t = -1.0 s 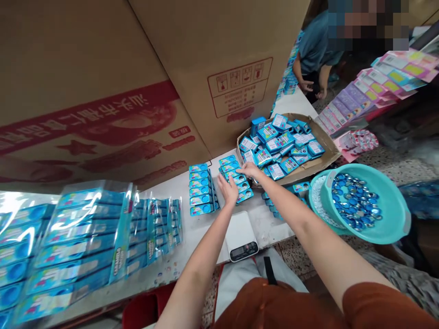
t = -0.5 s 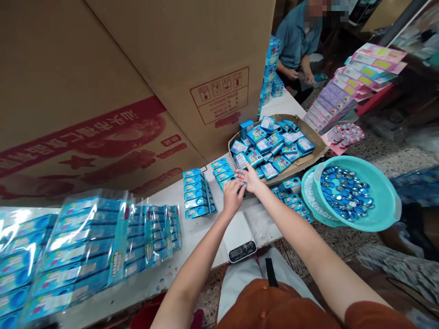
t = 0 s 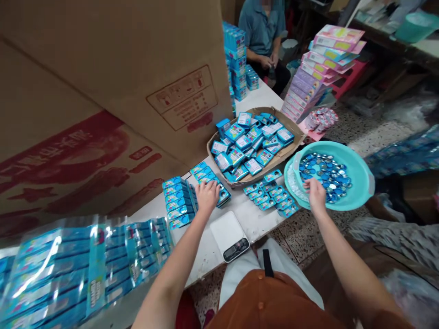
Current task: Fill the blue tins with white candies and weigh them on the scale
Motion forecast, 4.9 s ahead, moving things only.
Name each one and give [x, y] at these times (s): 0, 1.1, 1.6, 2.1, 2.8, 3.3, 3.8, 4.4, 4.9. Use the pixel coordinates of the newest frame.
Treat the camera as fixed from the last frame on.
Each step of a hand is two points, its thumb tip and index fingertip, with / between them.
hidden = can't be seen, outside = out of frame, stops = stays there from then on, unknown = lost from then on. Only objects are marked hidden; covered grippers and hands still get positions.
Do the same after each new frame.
handful of round blue lids: hidden hidden hidden [268, 198] [248, 198] [251, 196] [246, 203] [237, 209] [253, 208]
left hand: [218, 187]/[218, 182] [254, 211]/[253, 202] unknown

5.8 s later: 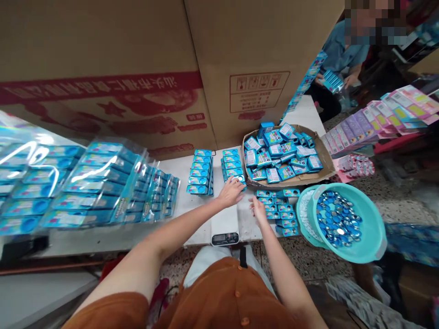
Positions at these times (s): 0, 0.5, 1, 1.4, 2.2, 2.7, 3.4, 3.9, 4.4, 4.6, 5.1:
row of blue tins: [234, 168] [233, 172] [231, 173] [234, 172] [196, 167] stops
left hand: [243, 192]/[246, 187] [229, 166]/[227, 169] [233, 177]/[228, 177] [231, 181]/[224, 177] [186, 175]/[182, 172] [231, 200]/[230, 196] [233, 189]/[233, 188] [235, 187]/[235, 186] [236, 196]/[239, 188] [234, 197]/[239, 188] [238, 203]/[240, 193]
right hand: [253, 195]/[248, 201] [250, 181]/[243, 184] [242, 186]/[237, 189] [240, 192]/[235, 189] [213, 180]/[205, 188] [244, 190]/[233, 191] [269, 203]/[265, 198] [332, 223]/[327, 222] [323, 216]/[323, 212] [317, 214]/[318, 212] [313, 207]/[316, 208]

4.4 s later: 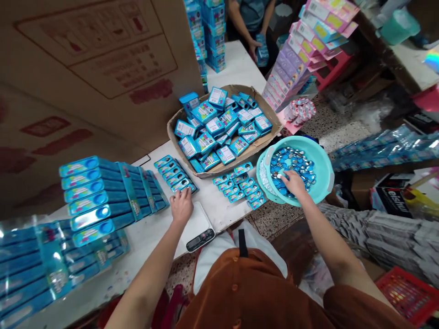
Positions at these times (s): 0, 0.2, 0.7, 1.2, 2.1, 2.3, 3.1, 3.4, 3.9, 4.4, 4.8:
handful of round blue lids: hidden hidden [276, 169] [273, 171] [234, 193] [204, 205] [203, 191] [207, 192] [206, 197] [202, 195] [196, 193]
left hand: [189, 198]/[191, 188] [188, 200]/[191, 187] [192, 206]/[191, 193] [203, 225]/[201, 215] [208, 212]/[208, 198] [198, 210]/[200, 203] [180, 185]/[181, 183] [181, 182]/[179, 181] [185, 182]/[162, 179] unknown
right hand: [281, 177]/[281, 173] [276, 177]/[278, 174] [271, 172]/[276, 171] [270, 174]/[271, 176] [229, 194]/[235, 199] [203, 207]/[207, 210] [199, 192]/[202, 196] [203, 194]/[206, 197] [203, 196]/[207, 205] [198, 195]/[203, 203] [193, 193]/[201, 199]

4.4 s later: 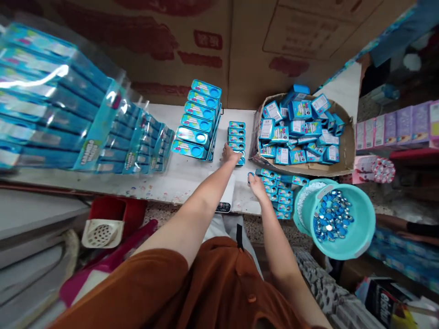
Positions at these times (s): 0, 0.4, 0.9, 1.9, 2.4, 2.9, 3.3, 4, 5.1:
handful of round blue lids: [251, 175] [250, 171] hidden hidden hidden [266, 192] [255, 193] [265, 201] [271, 204]
right hand: [249, 174]/[246, 182] [249, 170]/[248, 178] [250, 170]/[253, 178] [257, 190]/[258, 200] [257, 192]/[257, 193] [269, 181]/[262, 189] [259, 182]/[253, 190] [269, 191]/[262, 197] [273, 195]/[268, 202]

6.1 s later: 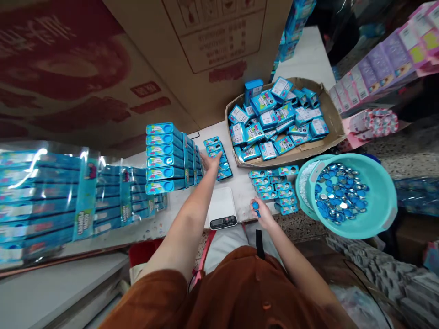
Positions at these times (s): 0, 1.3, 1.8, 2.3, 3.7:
left hand: [222, 152]/[206, 151] [216, 142]/[219, 142] [220, 144]/[221, 143] [230, 165]/[231, 157] [223, 151]/[222, 146]
right hand: [254, 196]/[252, 202] [272, 202]/[263, 209] [267, 196]/[260, 205] unknown

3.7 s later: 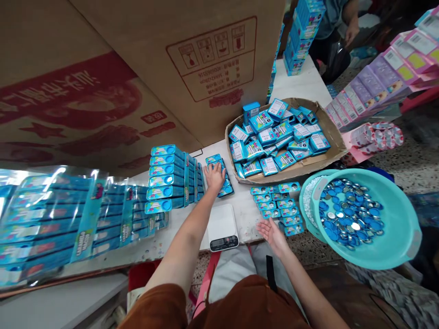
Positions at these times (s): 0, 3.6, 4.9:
row of blue tins: [161, 178] [171, 154] [202, 152]
left hand: [224, 169]/[223, 164] [176, 168]/[171, 158] [201, 186]/[184, 174]
right hand: [268, 216]/[261, 221] [188, 163]/[194, 154] [216, 158]/[221, 153]

